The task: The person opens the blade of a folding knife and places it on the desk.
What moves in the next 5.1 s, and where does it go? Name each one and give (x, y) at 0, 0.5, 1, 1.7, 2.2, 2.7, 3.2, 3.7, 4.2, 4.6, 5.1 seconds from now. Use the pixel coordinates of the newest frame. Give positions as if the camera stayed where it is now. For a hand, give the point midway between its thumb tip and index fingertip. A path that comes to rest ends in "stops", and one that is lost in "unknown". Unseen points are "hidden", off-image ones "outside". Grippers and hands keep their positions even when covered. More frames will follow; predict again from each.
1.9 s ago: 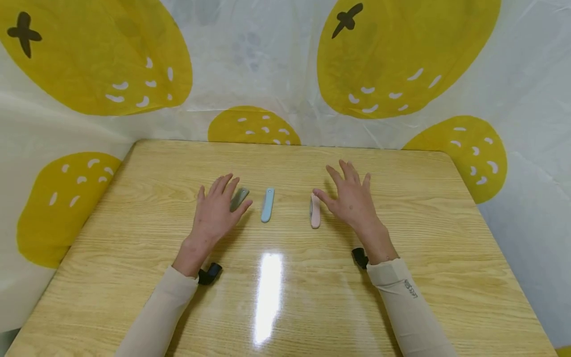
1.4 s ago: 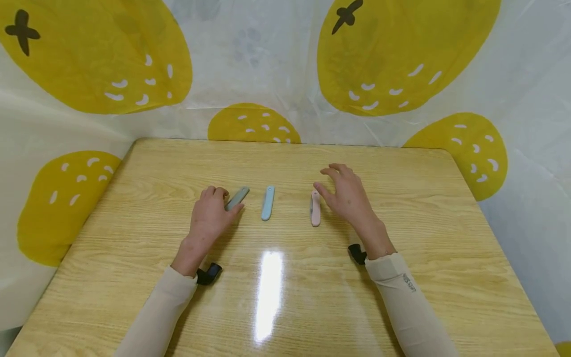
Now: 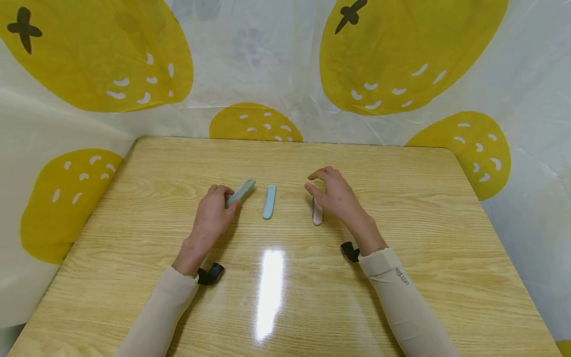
gray-green folding knife: (240, 193) (255, 194) (269, 196) (273, 194) (275, 189) (276, 188) (281, 195) (283, 202) stops
left hand: (240, 199) (255, 198) (268, 199) (272, 197) (270, 191) (267, 187) (271, 190) stops
right hand: (312, 183) (301, 183) (293, 188) (295, 192) (299, 189) (299, 192) (292, 187) (285, 193) (283, 196) (286, 193) (289, 188)

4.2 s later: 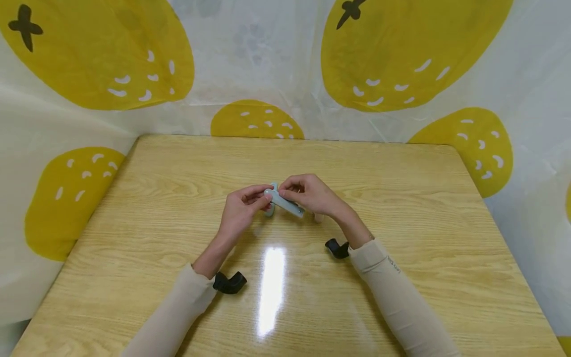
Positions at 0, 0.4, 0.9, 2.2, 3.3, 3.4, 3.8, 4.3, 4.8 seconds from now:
gray-green folding knife: (285, 203) (285, 203) (284, 201) (285, 204) (284, 201) (284, 201) (284, 200) (280, 198) (276, 192)
right hand: (284, 193) (288, 190) (291, 186) (293, 181) (298, 176) (298, 176) (301, 175) (304, 170) (308, 168)

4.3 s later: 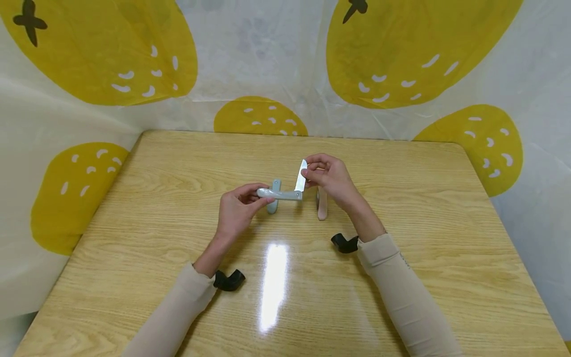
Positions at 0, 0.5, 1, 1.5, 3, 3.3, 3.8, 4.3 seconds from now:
gray-green folding knife: (283, 195) (279, 190) (278, 186) (277, 185) (268, 185) (263, 187) (254, 188) (248, 192)
left hand: (275, 193) (271, 190) (271, 189) (269, 189) (263, 194) (259, 197) (250, 199) (246, 204)
right hand: (308, 168) (312, 166) (314, 163) (314, 163) (300, 158) (293, 159) (282, 162) (272, 165)

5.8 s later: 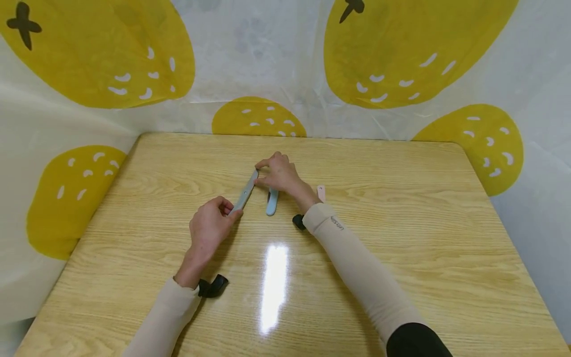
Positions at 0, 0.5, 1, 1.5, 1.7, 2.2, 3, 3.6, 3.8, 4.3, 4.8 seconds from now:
gray-green folding knife: (242, 200) (243, 201) (257, 176) stops
light blue folding knife: (272, 200) (272, 200) (272, 200) (272, 200) (272, 200) (273, 198) (273, 193) (275, 188) stops
left hand: (242, 213) (242, 214) (246, 205) (270, 210) (274, 211) (275, 211) (269, 204) (267, 196) (267, 193) (263, 183) (263, 181)
right hand: (259, 174) (263, 174) (273, 175) (279, 178) (279, 181) (281, 184) (290, 180) (293, 176) (294, 177) (293, 181) (290, 188)

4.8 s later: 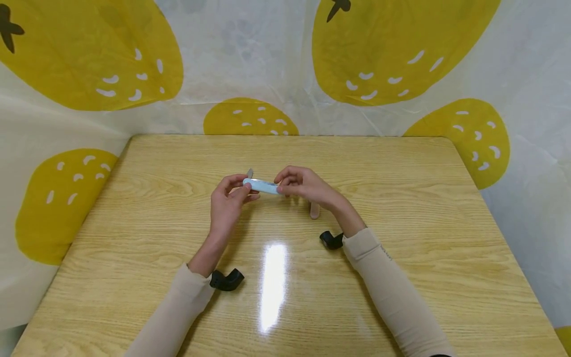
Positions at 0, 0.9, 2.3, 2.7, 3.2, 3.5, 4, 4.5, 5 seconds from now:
light blue folding knife: (263, 186) (267, 198) stops
left hand: (254, 180) (260, 185) (263, 185) (264, 188) (259, 189) (259, 188) (262, 190) (268, 196) (267, 197)
right hand: (281, 186) (271, 191) (274, 188) (273, 190) (279, 182) (282, 180) stops

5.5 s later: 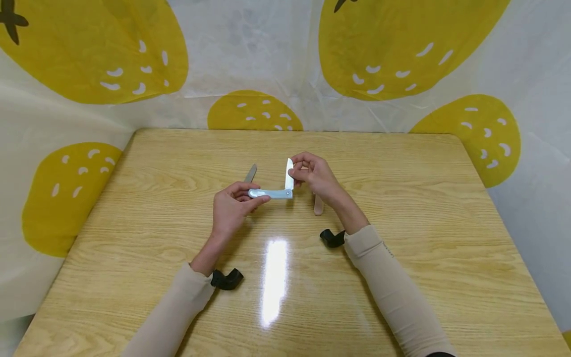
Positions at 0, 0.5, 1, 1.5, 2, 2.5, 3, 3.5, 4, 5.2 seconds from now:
light blue folding knife: (273, 194) (271, 190) (271, 185) (271, 178) (269, 175) (270, 176) (270, 179) (271, 181) (270, 185) (264, 193)
left hand: (268, 193) (266, 191) (265, 187) (264, 180) (261, 177) (264, 182) (267, 186) (267, 192) (266, 197) (263, 208)
right hand: (294, 168) (298, 165) (301, 162) (305, 160) (304, 160) (303, 158) (304, 158) (301, 150) (296, 152) (288, 161)

